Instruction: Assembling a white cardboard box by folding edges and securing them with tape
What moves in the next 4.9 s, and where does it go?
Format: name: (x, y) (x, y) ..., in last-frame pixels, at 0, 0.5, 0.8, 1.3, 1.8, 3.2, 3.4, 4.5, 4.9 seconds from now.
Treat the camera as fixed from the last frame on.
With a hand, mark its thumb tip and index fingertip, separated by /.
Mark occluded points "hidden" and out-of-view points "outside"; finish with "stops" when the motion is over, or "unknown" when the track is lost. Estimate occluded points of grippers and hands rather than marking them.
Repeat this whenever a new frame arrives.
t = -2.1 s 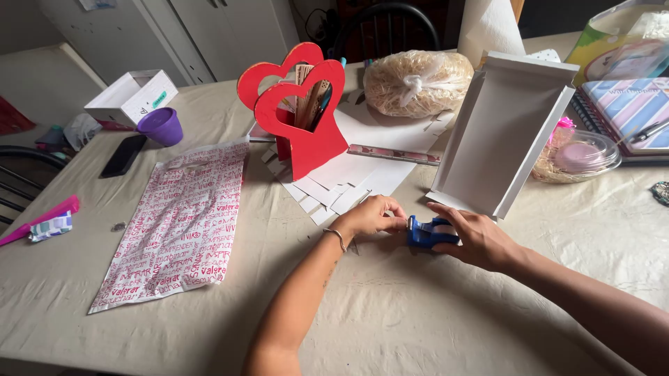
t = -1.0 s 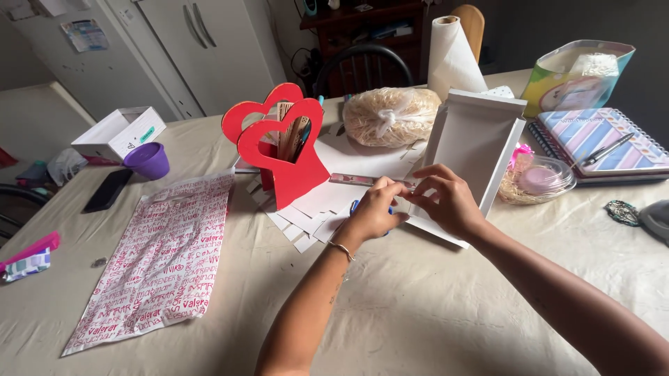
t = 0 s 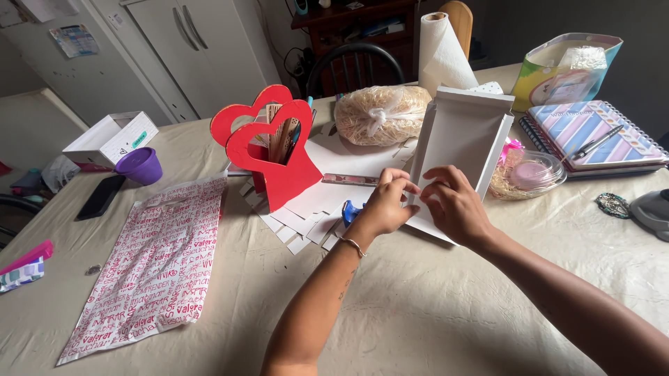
white cardboard box: (460, 157) (460, 157) (460, 157) (460, 168) (439, 174) (442, 161) (441, 162) (443, 157) (448, 159)
left hand: (415, 208)/(416, 193) (428, 194)/(426, 192) (429, 204)/(427, 202) (435, 247)/(438, 241) (445, 236)/(443, 230) (427, 233)/(434, 227) (428, 233)/(433, 230) (429, 222)/(435, 230) (447, 216)/(454, 224)
right hand: (426, 197)/(426, 198) (438, 196)/(440, 194) (486, 180)/(517, 163) (460, 230)/(476, 213) (458, 223)/(467, 204) (458, 232)/(470, 222) (460, 232)/(467, 224) (461, 232)/(466, 226) (470, 232)/(475, 228)

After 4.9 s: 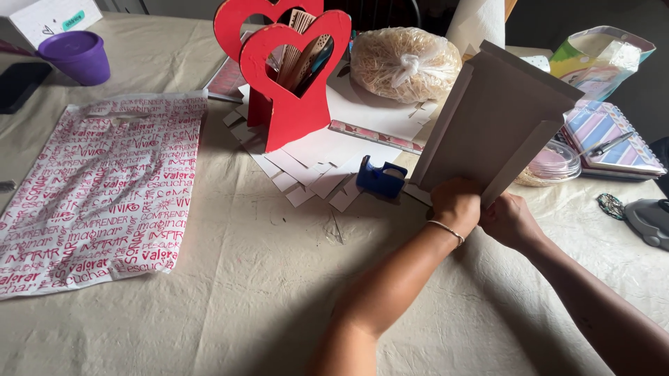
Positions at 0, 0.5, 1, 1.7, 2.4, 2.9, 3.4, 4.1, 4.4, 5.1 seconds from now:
white cardboard box: (491, 131) (486, 127) (489, 133) (490, 135) (477, 154) (467, 165) (508, 171) (515, 182) (474, 227) (463, 222)
left hand: (472, 193)/(473, 202) (453, 179)/(449, 184) (460, 231)/(458, 217) (481, 247)/(473, 217) (412, 215)/(431, 208) (439, 171)/(423, 161) (459, 166)/(464, 128) (483, 133)/(475, 102) (426, 190)/(435, 156) (432, 273)/(433, 266)
right hand: (479, 212)/(488, 209) (474, 207)/(482, 206) (470, 210)/(482, 203) (471, 211)/(482, 204) (493, 219)/(494, 216) (488, 223)/(492, 216) (551, 168)/(558, 151) (582, 158)/(574, 153) (515, 206)/(520, 183) (491, 280)/(494, 273)

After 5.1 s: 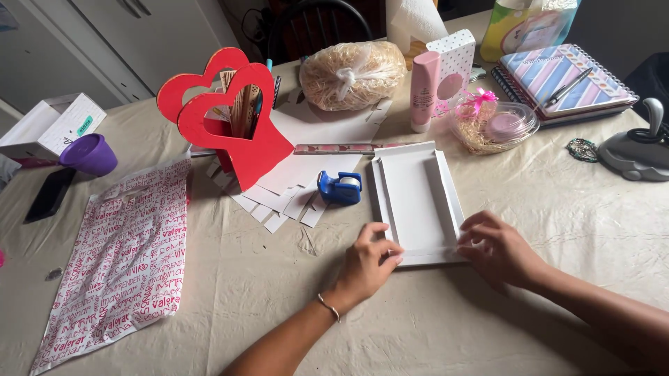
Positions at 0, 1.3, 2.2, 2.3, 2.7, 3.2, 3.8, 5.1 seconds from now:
left hand: (398, 259)/(398, 252) (404, 266)/(395, 268) (385, 265)/(394, 270) (386, 263)/(393, 271) (396, 270)/(388, 272) (391, 276)/(387, 263) (412, 275)/(391, 237) (376, 198)/(372, 185)
right hand: (459, 253)/(461, 245) (449, 261)/(459, 265) (457, 261)/(459, 271) (452, 260)/(464, 269) (456, 260)/(460, 267) (464, 266)/(468, 266) (460, 261)/(461, 227) (439, 180)/(443, 168)

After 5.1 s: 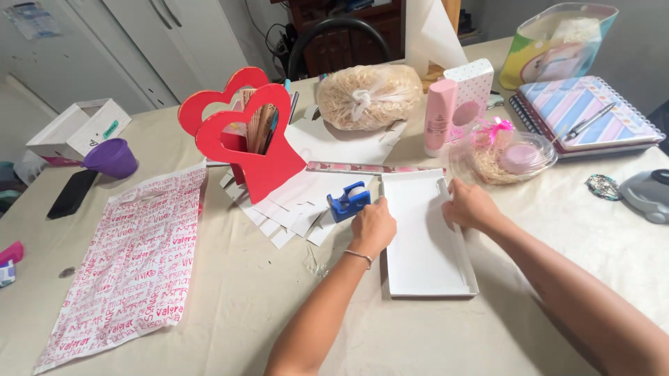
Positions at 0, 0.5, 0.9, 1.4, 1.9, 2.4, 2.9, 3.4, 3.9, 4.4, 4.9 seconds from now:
white cardboard box: (426, 234) (428, 220) (425, 226) (423, 227) (418, 229) (457, 216) (463, 225) (453, 187) (427, 218) stops
left hand: (383, 219)/(380, 205) (389, 207)/(383, 203) (395, 296)/(388, 275) (399, 279)/(393, 283) (363, 253)/(359, 261) (378, 188)/(372, 197) (416, 187)/(415, 186) (431, 273)/(431, 253) (395, 273)/(399, 257) (374, 258)/(400, 253) (381, 267)/(393, 260)
right hand: (449, 204)/(454, 193) (456, 192)/(458, 176) (473, 294)/(471, 267) (457, 284)/(463, 290) (476, 237)/(467, 226) (450, 253)/(462, 247) (510, 212)/(510, 204) (492, 225)/(497, 234) (463, 245)/(469, 213) (464, 278)/(460, 255) (464, 266)/(462, 252)

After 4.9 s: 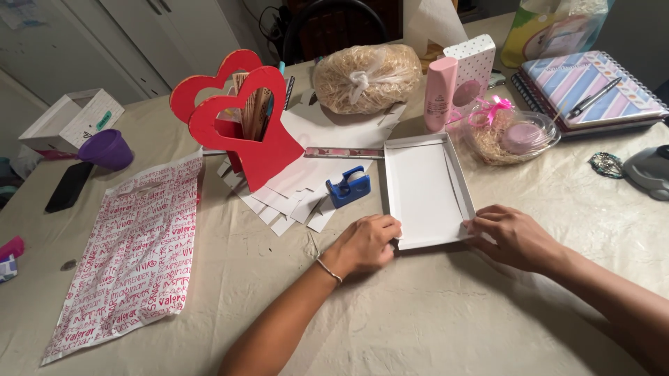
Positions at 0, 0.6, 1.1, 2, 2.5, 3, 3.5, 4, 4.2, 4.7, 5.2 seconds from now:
blue tape dispenser: (347, 187) (347, 187) (347, 187) (347, 187) (347, 187) (347, 187) (347, 187) (347, 187) (347, 187) (347, 187) (346, 205)
left hand: (384, 245)/(396, 237) (397, 248)/(400, 225) (402, 238)/(395, 231) (402, 238)/(408, 216) (386, 238)/(406, 220) (394, 239)/(404, 222) (392, 239)/(405, 220) (401, 237)/(400, 230) (402, 237)/(401, 229) (340, 206)/(309, 155) (367, 219)/(339, 198)
right hand: (467, 241)/(464, 227) (474, 236)/(479, 218) (470, 238)/(475, 228) (467, 234)/(465, 213) (467, 237)/(462, 215) (469, 239)/(463, 213) (470, 241)/(464, 222) (467, 240)/(461, 221) (469, 240)/(466, 226) (411, 200)/(410, 184) (349, 191)/(353, 186)

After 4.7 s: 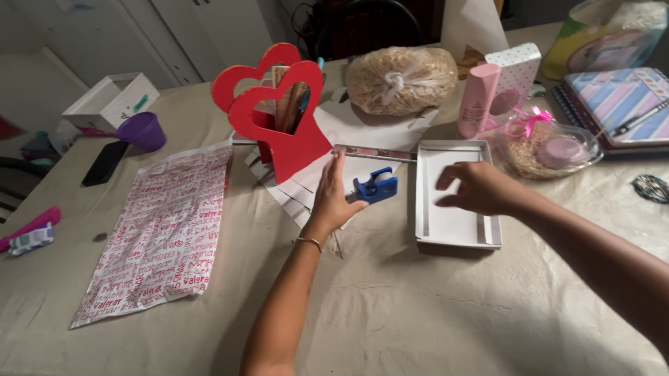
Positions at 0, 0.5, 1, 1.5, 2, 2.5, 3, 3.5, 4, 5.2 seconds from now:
white cardboard box: (456, 196) (456, 196) (456, 196) (456, 196) (456, 196) (456, 196) (456, 196) (454, 192) (459, 175) (468, 184)
blue tape dispenser: (374, 187) (375, 204) (383, 207) (381, 205) (381, 204) (382, 206) (372, 206) stops
left hand: (367, 205)/(342, 151) (394, 220)/(368, 197) (389, 219)/(369, 197) (389, 217)/(367, 197) (389, 217)/(367, 195) (390, 220)/(369, 197) (408, 219)/(404, 216) (415, 236)/(406, 237) (417, 227)/(408, 227) (415, 235)/(413, 231)
right hand: (441, 205)/(441, 189) (378, 190)/(381, 186) (384, 201)/(382, 195) (399, 196)/(398, 194) (401, 194)/(400, 194) (406, 195)/(403, 186) (463, 260)/(461, 222) (497, 233)/(506, 238) (499, 224)/(507, 218) (448, 243)/(431, 213)

